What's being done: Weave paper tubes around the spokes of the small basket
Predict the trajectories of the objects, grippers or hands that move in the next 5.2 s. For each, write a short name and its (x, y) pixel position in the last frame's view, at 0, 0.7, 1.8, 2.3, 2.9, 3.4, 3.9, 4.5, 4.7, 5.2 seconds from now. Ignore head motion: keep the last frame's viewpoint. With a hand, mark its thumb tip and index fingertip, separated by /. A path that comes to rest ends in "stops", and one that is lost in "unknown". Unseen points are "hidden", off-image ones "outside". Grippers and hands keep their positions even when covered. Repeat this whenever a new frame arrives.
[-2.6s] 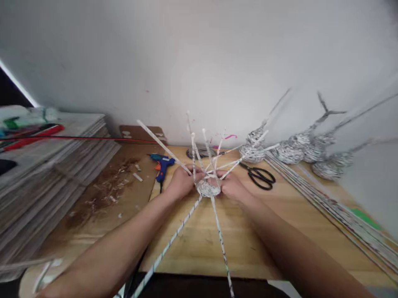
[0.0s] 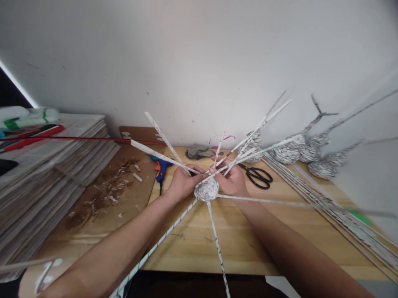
small woven paper basket with long tube spokes: (207, 188) (211, 190) (204, 183) (203, 179) (205, 181) (207, 185) (212, 178) (209, 186) (208, 188) (206, 193)
left hand: (209, 176)/(205, 175) (212, 177)/(209, 177) (202, 170)/(204, 169) (203, 167)/(200, 166) (204, 168)/(201, 164) (208, 172)/(207, 170) (201, 178)/(204, 160) (205, 178)/(206, 174) stops
right hand: (211, 170)/(211, 162) (220, 159)/(217, 168) (208, 173)/(206, 166) (210, 168)/(211, 172) (205, 173)/(204, 172) (210, 169)/(210, 169) (214, 165)/(215, 167) (208, 173)/(210, 173) (207, 175)/(208, 175) (205, 177)/(205, 178)

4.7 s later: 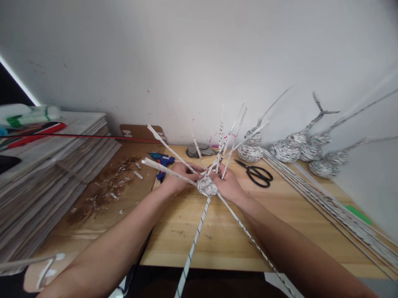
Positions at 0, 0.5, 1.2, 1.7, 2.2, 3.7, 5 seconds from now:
left hand: (203, 177)/(205, 172) (205, 179)/(206, 174) (202, 170)/(200, 173) (208, 172)/(203, 175) (208, 176)/(202, 176) (211, 173)/(205, 172) (204, 167)/(202, 167)
right hand: (207, 172)/(208, 173) (205, 175)/(205, 176) (207, 171)/(207, 172) (208, 172)/(207, 174) (210, 169)/(208, 174) (217, 161)/(218, 168) (211, 167)/(212, 168)

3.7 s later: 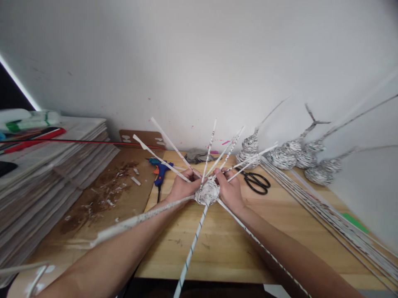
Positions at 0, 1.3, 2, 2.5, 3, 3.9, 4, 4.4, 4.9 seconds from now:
small woven paper basket with long tube spokes: (207, 190) (204, 186) (201, 182) (203, 185) (203, 186) (204, 195) (202, 198) (204, 198) (201, 189)
left hand: (210, 179)/(203, 179) (203, 174)/(201, 174) (200, 172)/(199, 171) (204, 174)/(203, 171) (202, 171)/(203, 172) (203, 186)/(203, 179) (205, 187)/(204, 179) (205, 187)/(206, 179) (201, 178)/(199, 176)
right hand: (216, 167)/(217, 175) (210, 173)/(210, 175) (207, 176)/(205, 166) (212, 170)/(211, 175) (209, 174)/(205, 177) (206, 181)/(202, 184) (205, 182)/(201, 186) (205, 180)/(202, 184) (203, 187)/(208, 194)

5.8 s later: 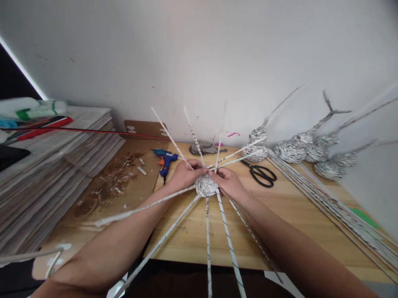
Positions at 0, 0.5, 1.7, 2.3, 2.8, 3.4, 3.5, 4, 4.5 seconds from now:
small woven paper basket with long tube spokes: (207, 184) (208, 184) (206, 183) (209, 184) (210, 184) (205, 175) (207, 177) (211, 179) (211, 177)
left hand: (208, 171)/(204, 174) (209, 172)/(203, 175) (211, 174)/(205, 171) (214, 172)/(206, 169) (215, 170)/(209, 168) (205, 163)/(204, 162) (206, 165)/(207, 163) (208, 168)/(211, 167) (208, 161)/(209, 167)
right hand: (206, 172)/(210, 178) (209, 170)/(209, 170) (213, 165)/(216, 168) (221, 160)/(225, 163) (225, 156)/(223, 156) (203, 178)/(203, 164) (206, 173)/(206, 164) (216, 164)/(213, 163) (217, 163)/(216, 166)

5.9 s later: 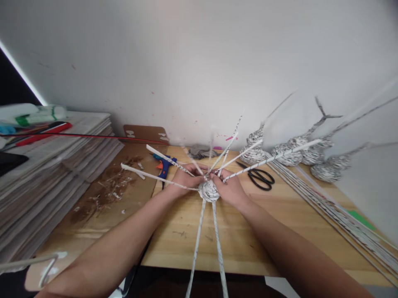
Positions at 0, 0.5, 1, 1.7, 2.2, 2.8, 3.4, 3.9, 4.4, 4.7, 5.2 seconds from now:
small woven paper basket with long tube spokes: (210, 190) (208, 186) (205, 183) (208, 186) (210, 184) (206, 181) (209, 183) (208, 182) (208, 186) (207, 182) (204, 176)
left hand: (211, 180)/(209, 172) (208, 172)/(203, 174) (206, 168)/(199, 172) (210, 173)/(207, 174) (210, 171)/(206, 171) (205, 169)/(204, 169) (205, 174)/(209, 172) (205, 167)/(207, 168) (212, 177)/(211, 175) (207, 171)/(205, 170) (207, 168)/(203, 167)
right hand: (211, 174)/(208, 176) (212, 170)/(210, 173) (209, 172)/(211, 171) (211, 170)/(212, 173) (217, 166)/(217, 173) (209, 170)/(209, 174) (216, 164)/(209, 168) (215, 170)/(210, 169) (213, 171)/(208, 170) (214, 167)/(214, 172) (212, 168)/(217, 165)

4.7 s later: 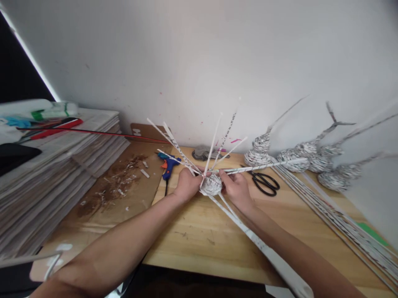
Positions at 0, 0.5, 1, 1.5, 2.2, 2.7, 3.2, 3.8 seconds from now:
small woven paper basket with long tube spokes: (211, 184) (209, 178) (208, 175) (212, 178) (214, 183) (215, 186) (216, 185) (211, 190)
left hand: (212, 173)/(210, 172) (212, 170)/(208, 169) (207, 166)/(204, 166) (208, 169)/(207, 169) (213, 171)/(212, 171) (212, 175)/(212, 172) (208, 192)/(215, 182) (211, 179)/(207, 180)
right hand: (219, 169)/(219, 174) (217, 170)/(222, 168) (224, 168)/(224, 164) (210, 176)/(212, 170) (219, 169)/(216, 173) (216, 171)/(218, 175) unknown

